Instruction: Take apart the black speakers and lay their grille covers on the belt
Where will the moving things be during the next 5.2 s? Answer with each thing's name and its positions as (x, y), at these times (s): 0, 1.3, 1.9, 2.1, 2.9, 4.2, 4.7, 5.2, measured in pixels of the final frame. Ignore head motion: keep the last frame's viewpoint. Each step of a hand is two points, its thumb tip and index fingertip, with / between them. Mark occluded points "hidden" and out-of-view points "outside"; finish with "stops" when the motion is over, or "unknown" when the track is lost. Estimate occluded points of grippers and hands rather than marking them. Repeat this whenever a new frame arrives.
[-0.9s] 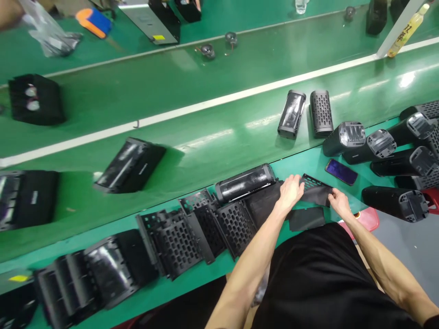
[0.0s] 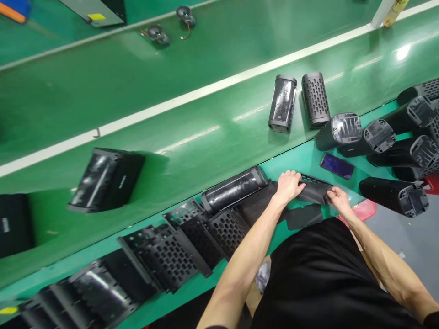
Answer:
black perforated grille cover: (315, 187) (303, 213) (303, 218) (302, 220) (300, 217) (275, 228) (230, 238) (202, 212)
black mesh cloth sheet: (313, 193) (303, 215) (304, 221) (302, 222) (300, 219) (275, 229) (230, 238) (202, 212)
left hand: (304, 185)/(301, 181) (281, 212)/(277, 207) (279, 220)/(277, 212) (276, 218)/(276, 211) (278, 233)/(272, 206) (230, 216)/(260, 210) (209, 232)/(244, 227) (169, 222)/(218, 189)
right hand: (327, 190)/(329, 194) (321, 202)/(322, 198) (322, 207)/(321, 200) (322, 211)/(320, 198) (321, 204)/(317, 195) (291, 206)/(287, 192) unknown

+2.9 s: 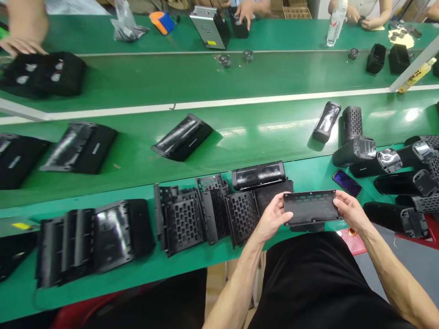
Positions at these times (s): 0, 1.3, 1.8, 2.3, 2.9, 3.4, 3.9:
black perforated grille cover: (312, 207) (291, 209) (253, 207) (241, 178) (256, 182) (262, 190) (260, 173)
black mesh cloth sheet: (312, 209) (291, 210) (253, 207) (241, 179) hidden hidden hidden
black speaker body: (327, 122) (327, 122) hidden hidden (249, 176) (259, 199) (265, 184)
left hand: (292, 214)/(290, 194) (259, 189)/(281, 193) (238, 197)/(266, 201) (218, 177)/(256, 167) (250, 181)/(273, 169) (258, 192)/(280, 174) (273, 180)/(272, 162)
right hand: (333, 199)/(329, 195) (311, 192)/(307, 184) unknown

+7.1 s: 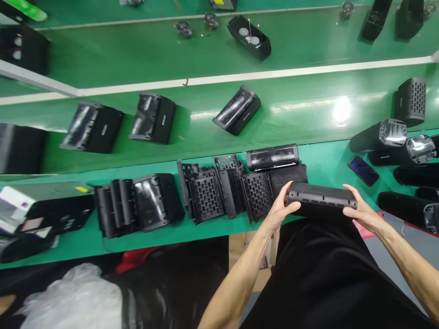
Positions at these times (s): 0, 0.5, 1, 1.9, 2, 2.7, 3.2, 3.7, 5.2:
black perforated grille cover: (321, 209) (316, 153) (323, 138) (336, 113) stops
black speaker body: (321, 198) (314, 155) (321, 139) (333, 115) stops
black perforated grille cover: (258, 195) (258, 195) (258, 195) (263, 195) (277, 193) (314, 203) (314, 205) (314, 203) (313, 199)
black mesh cloth sheet: (317, 205) (317, 205) (317, 205) (333, 199) (324, 207) (315, 212) (314, 208) (314, 207) (313, 202)
left hand: (300, 202)/(294, 182) (291, 165)/(278, 148) (265, 184)/(266, 186) (251, 198)/(252, 200) (264, 197)/(264, 197) (308, 196)/(311, 192) (299, 205)/(296, 192) (295, 202)/(295, 193) (297, 206)/(296, 188)
right hand: (341, 206)/(341, 188) (336, 162)/(332, 162) unknown

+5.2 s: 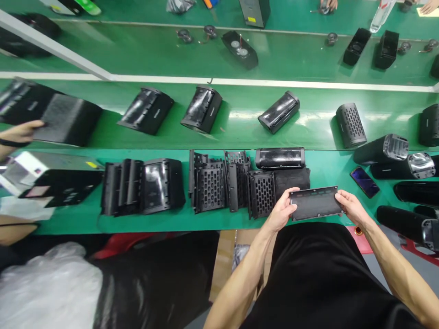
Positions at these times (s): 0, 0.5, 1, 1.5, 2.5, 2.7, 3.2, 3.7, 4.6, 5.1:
black perforated grille cover: (315, 203) (266, 191) (206, 159) (245, 161) (193, 287) (193, 270) hidden hidden (305, 241) (318, 227)
black mesh cloth sheet: (315, 205) (296, 203) (247, 192) (256, 179) hidden hidden hidden hidden hidden hidden
black speaker body: (279, 111) (279, 111) (280, 111) (335, 120) (293, 206) (290, 202) (298, 207) (320, 196) (310, 221) (318, 213)
left hand: (299, 207)/(299, 190) (285, 182)/(307, 196) (230, 183)/(264, 180) (234, 171)/(272, 165) (292, 193)/(309, 174) (291, 189)/(305, 171) (285, 191)/(283, 148) (290, 187)/(312, 171) (294, 215)/(291, 191) (295, 215)/(292, 195)
right hand: (334, 194)/(338, 202) (303, 167)/(310, 170) (279, 109)/(284, 115) (362, 129)/(330, 138) (311, 199)/(321, 158) (315, 203)/(326, 161) (328, 209)/(347, 177) (326, 204)/(338, 164) (338, 232)/(341, 205) (338, 225)/(339, 205)

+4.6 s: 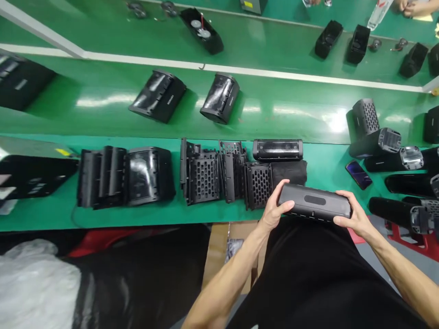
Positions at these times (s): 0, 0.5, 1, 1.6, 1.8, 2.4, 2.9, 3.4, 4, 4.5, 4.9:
black perforated grille cover: (313, 216) (331, 196) (325, 133) (323, 107) (320, 106) (334, 114) stops
black speaker body: (314, 202) (330, 186) (324, 177) (320, 107) (317, 106) (332, 115) stops
black perforated grille cover: (259, 185) (259, 185) (259, 185) (259, 185) (259, 185) (259, 191) (287, 193) (297, 199) (307, 196) (307, 194) (306, 192)
black mesh cloth sheet: (289, 173) (289, 173) (289, 173) (289, 173) (289, 173) (290, 180) (279, 232) (304, 196) (306, 198) (307, 196) (306, 193)
left hand: (292, 204)/(289, 183) (294, 205)/(289, 187) (296, 199)/(290, 187) (249, 204)/(240, 222) (256, 212)/(250, 228) (258, 212)/(260, 219) (276, 209)/(272, 205) (281, 200)/(281, 194) (283, 187)/(289, 187) (290, 198)/(290, 188) (292, 192)/(289, 183)
right hand: (335, 220)/(337, 196) (335, 214)/(335, 196) (330, 214)/(331, 194) (336, 122)/(322, 132) (339, 128)/(331, 138) (311, 189)/(315, 191) (297, 208)/(295, 208) (316, 188)/(316, 189) (322, 186)/(324, 187) (322, 185)/(324, 183) (323, 184)/(325, 181)

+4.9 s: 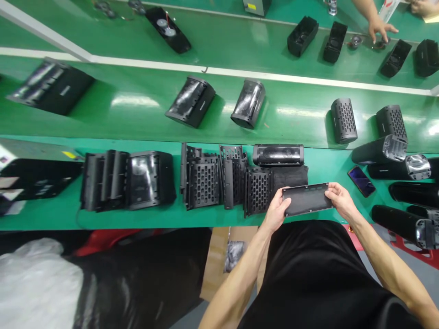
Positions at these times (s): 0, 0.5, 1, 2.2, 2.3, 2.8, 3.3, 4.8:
black perforated grille cover: (307, 199) (307, 195) (303, 191) (240, 180) (240, 178) (287, 181) (290, 191) (330, 203)
black mesh cloth sheet: (307, 201) (307, 195) (303, 190) (227, 175) (225, 174) (272, 188) hidden hidden
black speaker body: (248, 102) (248, 102) (248, 102) (254, 94) (264, 83) (305, 173) (288, 199) (323, 183)
left hand: (292, 199)/(290, 189) (294, 203)/(290, 181) (289, 200)/(287, 178) (226, 183)/(259, 174) (227, 178)/(260, 171) (274, 180)/(299, 172) (289, 192)/(303, 172) (300, 191)/(311, 180)
right hand: (324, 191)/(326, 187) (328, 191)/(326, 187) (327, 187)/(325, 183) (261, 92)/(265, 98) (283, 91)/(286, 93) (322, 179)/(335, 144) (311, 197)/(319, 156) unknown

